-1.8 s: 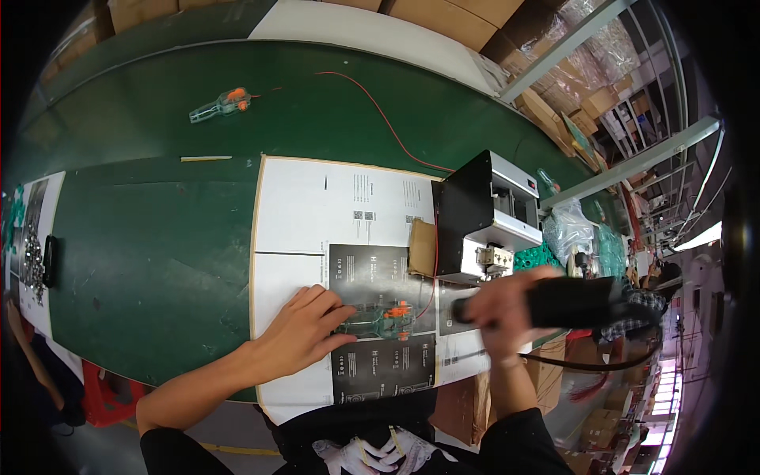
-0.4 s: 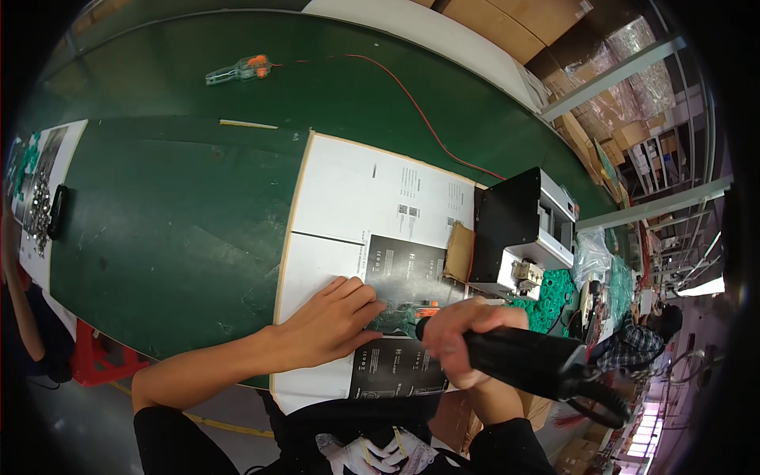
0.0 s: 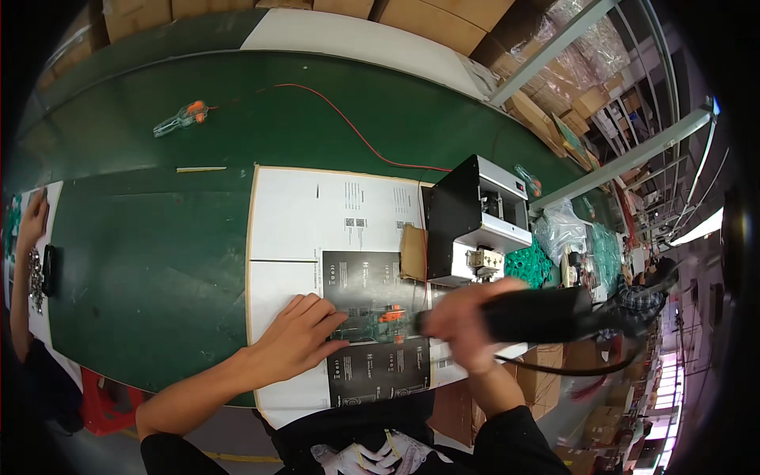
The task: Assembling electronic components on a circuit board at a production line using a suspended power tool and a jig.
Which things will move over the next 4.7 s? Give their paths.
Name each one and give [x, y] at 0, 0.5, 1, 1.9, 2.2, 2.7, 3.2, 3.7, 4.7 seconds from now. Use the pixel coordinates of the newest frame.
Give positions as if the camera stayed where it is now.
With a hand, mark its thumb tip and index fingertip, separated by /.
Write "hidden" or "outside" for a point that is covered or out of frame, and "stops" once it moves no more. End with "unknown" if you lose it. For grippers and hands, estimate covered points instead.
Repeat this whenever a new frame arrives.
black electric screwdriver: [513, 317] [572, 261] [462, 340] [452, 349] [450, 361] [428, 358] [415, 343] [575, 255] [568, 354]
clear green and orange clamp with red wire: [374, 323] [343, 332] [325, 333] [324, 334] [324, 331] [324, 328] [301, 339] [391, 297] [500, 52]
left hand: [343, 347]/[344, 320] [348, 346]/[348, 319] [351, 346]/[351, 318] [352, 349]/[350, 341] [352, 352]/[350, 336] [351, 349]/[350, 322] [348, 349]/[341, 329] [318, 290]/[313, 266] [348, 175]/[353, 167]
right hand: [467, 313]/[493, 289] [550, 248]/[568, 227] [402, 339]/[444, 295] [415, 346]/[449, 294] [410, 360]/[447, 314] [364, 351]/[410, 323] [356, 337]/[380, 320] [554, 240]/[569, 227] [539, 367]/[554, 335]

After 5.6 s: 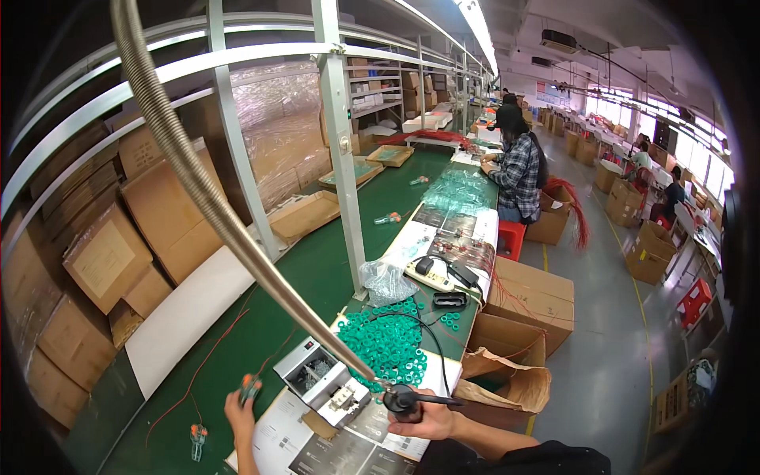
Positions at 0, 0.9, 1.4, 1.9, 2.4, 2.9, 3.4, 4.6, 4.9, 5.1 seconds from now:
black electric screwdriver: [401, 404] [394, 408] [363, 429] [362, 435] [365, 427] [366, 355] [362, 431] [379, 348] [365, 358] [368, 413]
clear green and orange clamp with red wire: [248, 389] [349, 461] stops
left hand: [252, 401]/[244, 393] [358, 471]/[341, 462] outside/[337, 472] outside/[338, 471] outside outside/[335, 468] stops
right hand: [384, 431]/[389, 409] [366, 435]/[354, 410] [336, 458]/[320, 426] [334, 459]/[329, 436] [336, 453]/[329, 431] [336, 380]/[330, 358] [338, 463]/[324, 433] [346, 371]/[340, 353] [334, 384]/[330, 364] [339, 444]/[327, 418]

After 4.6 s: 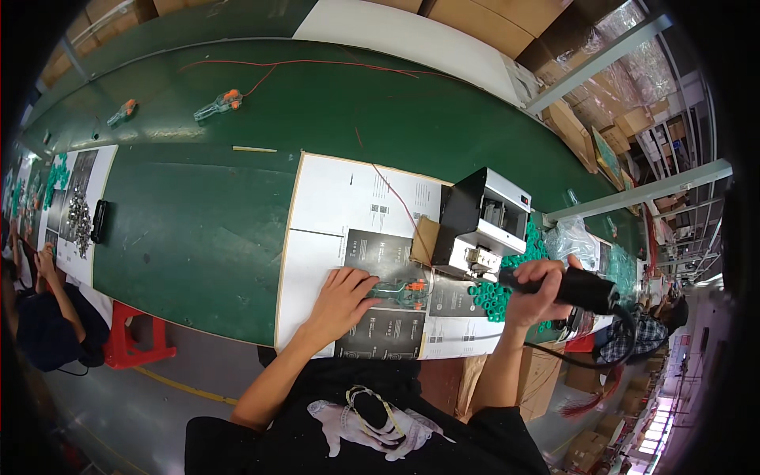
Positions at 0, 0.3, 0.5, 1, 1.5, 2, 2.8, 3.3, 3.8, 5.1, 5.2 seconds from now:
black electric screwdriver: [564, 287] [541, 271] [504, 310] [429, 298] [410, 299] [472, 252] [495, 252] stops
clear green and orange clamp with red wire: [400, 292] [391, 291] [381, 290] [355, 287] [409, 310] [467, 331] [455, 340] [413, 335] [451, 335] [420, 333] [417, 332]
small green plastic ring: hidden hidden hidden hidden hidden hidden [449, 290] [364, 294] [375, 295] [419, 299] [419, 299]
left hand: [376, 302]/[376, 281] [376, 302]/[375, 280] [377, 302]/[377, 280] [377, 304]/[378, 281] [367, 303]/[373, 284] [384, 308]/[388, 277] [361, 315]/[362, 309] [339, 303]/[336, 290] [360, 307]/[348, 295] [360, 310]/[352, 317] [361, 310]/[352, 318]
right hand: [552, 270]/[563, 254] [525, 257]/[538, 242] [483, 306]/[501, 274] [399, 301]/[424, 269] [366, 303]/[376, 286] [396, 254]/[419, 216] [434, 314]/[448, 298] [375, 323]/[373, 304] [414, 301]/[416, 287] [404, 311]/[417, 304] [403, 313]/[417, 304]

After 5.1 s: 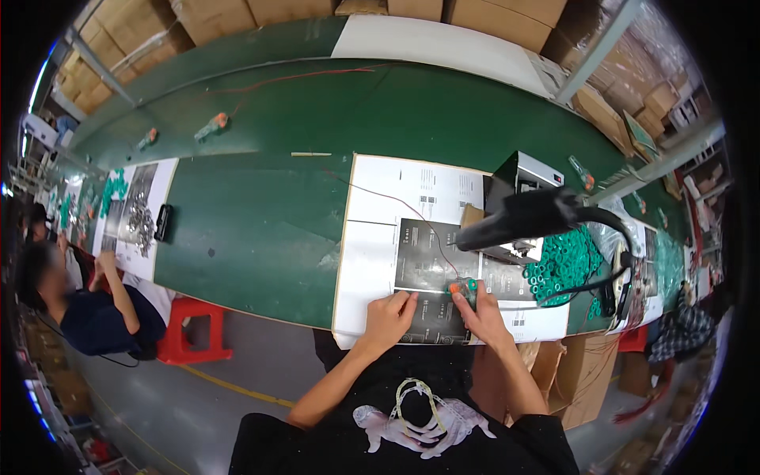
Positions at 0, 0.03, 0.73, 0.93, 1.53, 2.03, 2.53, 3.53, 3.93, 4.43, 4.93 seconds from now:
black electric screwdriver: [520, 220] [520, 220] [520, 220] [520, 220] [520, 220] [520, 220] [520, 220] [536, 228] [594, 270] [598, 288] [591, 287]
clear green and orange clamp with red wire: [463, 292] [459, 292] [430, 294] [420, 300] [379, 159] [397, 97] stops
small green plastic ring: [470, 285] [471, 285] [464, 291] [450, 277] hidden hidden hidden hidden hidden hidden hidden
left hand: [414, 295]/[407, 303] [415, 296]/[408, 304] [422, 297]/[414, 305] [438, 317]/[434, 309] [375, 184]/[374, 183] [396, 213]/[396, 206] [450, 309]/[452, 298] [439, 304]/[450, 298] [442, 298]/[452, 289] [460, 307]/[464, 298] [461, 304]/[464, 296]
right hand: [456, 296]/[468, 290] [455, 297]/[469, 290] [449, 298]/[464, 295] [460, 279]/[450, 299] [475, 286]/[470, 296] [453, 312]/[458, 300] [454, 307]/[456, 297] [476, 263]/[488, 232] [528, 298]/[545, 239] [543, 301]/[560, 255] [534, 302]/[552, 257]

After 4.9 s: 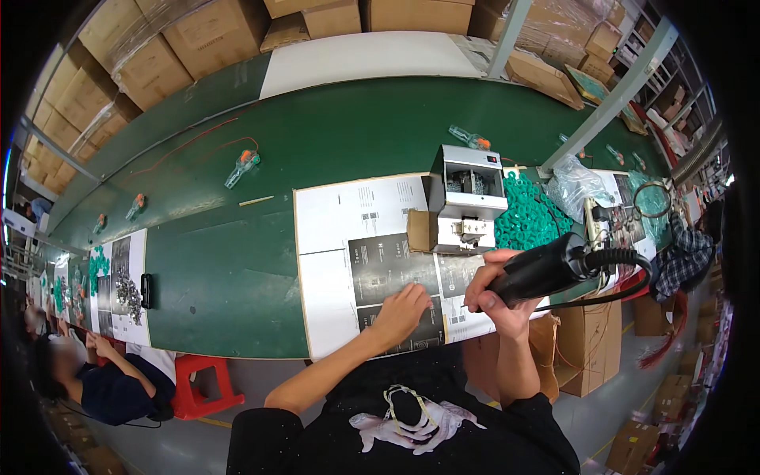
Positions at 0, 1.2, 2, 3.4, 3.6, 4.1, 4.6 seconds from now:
black electric screwdriver: [534, 273] [507, 270] [538, 251] [464, 288] [462, 288] [550, 225] [549, 222]
clear green and orange clamp with red wire: [470, 138] [470, 138] [403, 148] [387, 284] [386, 283] [378, 282] [388, 284]
left hand: [429, 307]/[430, 299] [423, 302]/[424, 288] [402, 166]/[399, 152] [397, 309]/[390, 288] [395, 309]/[387, 289] [388, 308]/[378, 290] [395, 307]/[388, 289]
right hand: [475, 301]/[489, 249] [471, 293]/[474, 227] [505, 285]/[504, 218] [425, 289]/[442, 267] [422, 288]/[439, 269] [518, 212]/[530, 189] [513, 205]/[523, 190]

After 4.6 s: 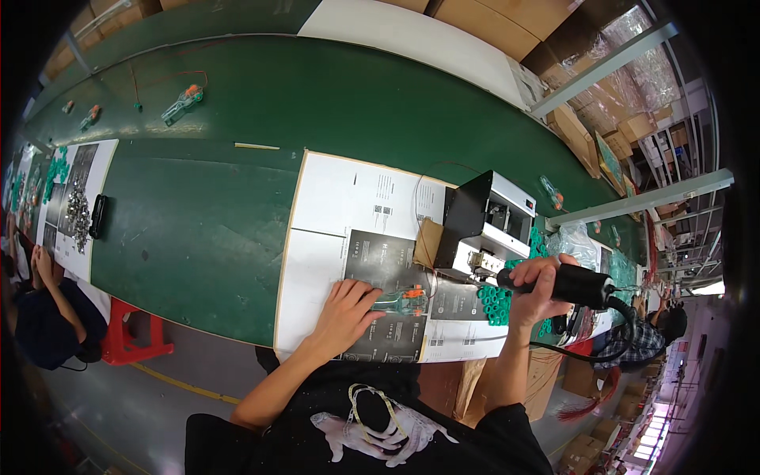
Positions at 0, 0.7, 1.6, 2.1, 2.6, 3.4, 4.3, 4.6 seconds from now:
black electric screwdriver: [560, 284] [489, 326] [462, 325] [548, 279] [470, 323] [429, 325] [470, 241] [470, 241]
clear green and orange clamp with red wire: [400, 300] [399, 302] [400, 301] [410, 302] [390, 300] hidden [459, 335] [436, 341]
left hand: [380, 315]/[378, 294] [393, 319]/[393, 296] [392, 318]/[391, 296] [391, 318]/[389, 295] [391, 319]/[393, 295] [385, 318]/[389, 296] [399, 325]/[393, 294] [380, 326]/[371, 296]
right hand: [549, 264]/[560, 253] [460, 329]/[486, 290] [432, 314]/[453, 299] [534, 265]/[544, 251] [430, 326]/[454, 290] [385, 319]/[407, 298] [470, 309]/[480, 301] [460, 301]/[466, 292]

